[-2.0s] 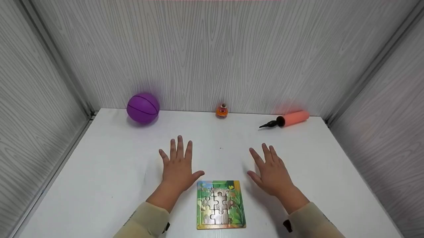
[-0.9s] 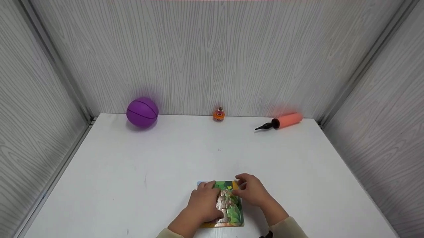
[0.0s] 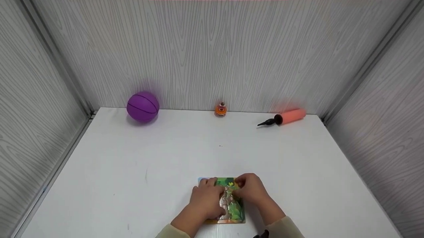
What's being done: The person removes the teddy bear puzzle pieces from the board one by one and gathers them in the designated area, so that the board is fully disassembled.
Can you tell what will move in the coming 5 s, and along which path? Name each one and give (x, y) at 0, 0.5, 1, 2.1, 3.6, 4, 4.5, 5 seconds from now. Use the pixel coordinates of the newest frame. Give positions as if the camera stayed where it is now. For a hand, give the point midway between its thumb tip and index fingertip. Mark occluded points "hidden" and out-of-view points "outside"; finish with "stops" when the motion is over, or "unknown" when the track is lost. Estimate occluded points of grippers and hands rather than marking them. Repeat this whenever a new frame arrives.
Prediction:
puzzle piece with yellow butterfly: (230, 184) (230, 184) (230, 183) (258, 172) stops
left hand: (223, 197) (223, 198) (224, 197) (223, 199) (224, 197) (221, 196) (222, 210) (219, 207)
right hand: (231, 184) (232, 181) (233, 178) (260, 167) (259, 166) (249, 167) (225, 183) (224, 186)

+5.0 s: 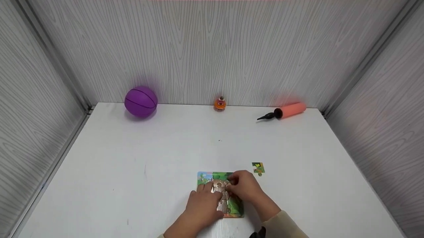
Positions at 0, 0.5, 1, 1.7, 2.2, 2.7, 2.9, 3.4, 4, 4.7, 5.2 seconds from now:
brown and green bear-head puzzle piece: (219, 179) (219, 179) (219, 179) (219, 178) (219, 178) (220, 178) (220, 178) (241, 166) (274, 160) (279, 167) (280, 166)
left hand: (219, 202) (205, 188) stops
right hand: (224, 180) (224, 181) (222, 181) (223, 182) (223, 181) (225, 177) (226, 176) (247, 164) (279, 158) (285, 162) (286, 162)

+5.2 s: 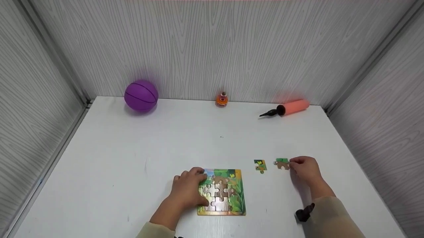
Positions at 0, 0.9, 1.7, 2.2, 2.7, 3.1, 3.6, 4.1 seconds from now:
right hand: (288, 160) (288, 160) (237, 163) (212, 177) (210, 180) (210, 179) (211, 175) (210, 172)

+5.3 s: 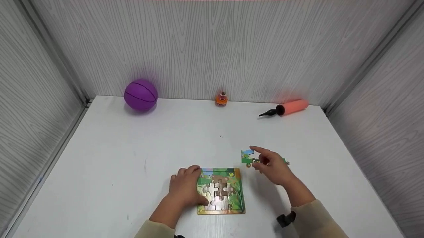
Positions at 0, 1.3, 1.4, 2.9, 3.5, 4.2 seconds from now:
blue and green corner puzzle piece: (248, 157) (304, 163) stops
right hand: (248, 152) (305, 158) (305, 158) (300, 155) (260, 164) (233, 188)

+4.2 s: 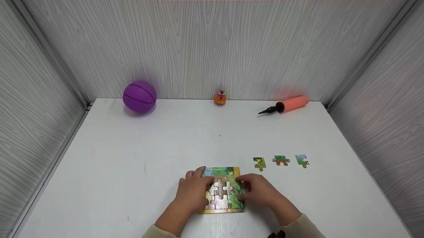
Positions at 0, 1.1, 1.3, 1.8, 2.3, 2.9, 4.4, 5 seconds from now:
puzzle piece with bear paw and leaves: (232, 188) (232, 188) (232, 188) (232, 187) (232, 185) (263, 170) (318, 156) (320, 159)
right hand: (233, 186) (234, 188) (234, 188) (233, 186) (234, 182) (263, 168) (320, 154) (322, 156)

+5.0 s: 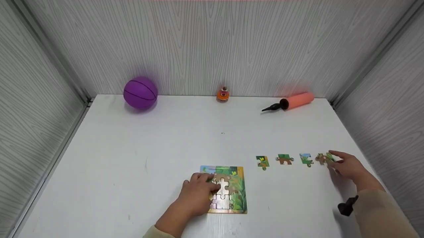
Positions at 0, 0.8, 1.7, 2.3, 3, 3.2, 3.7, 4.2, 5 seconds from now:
right hand: (327, 154) (328, 154) (310, 147) (254, 153) (228, 179) (225, 181) (223, 185) stops

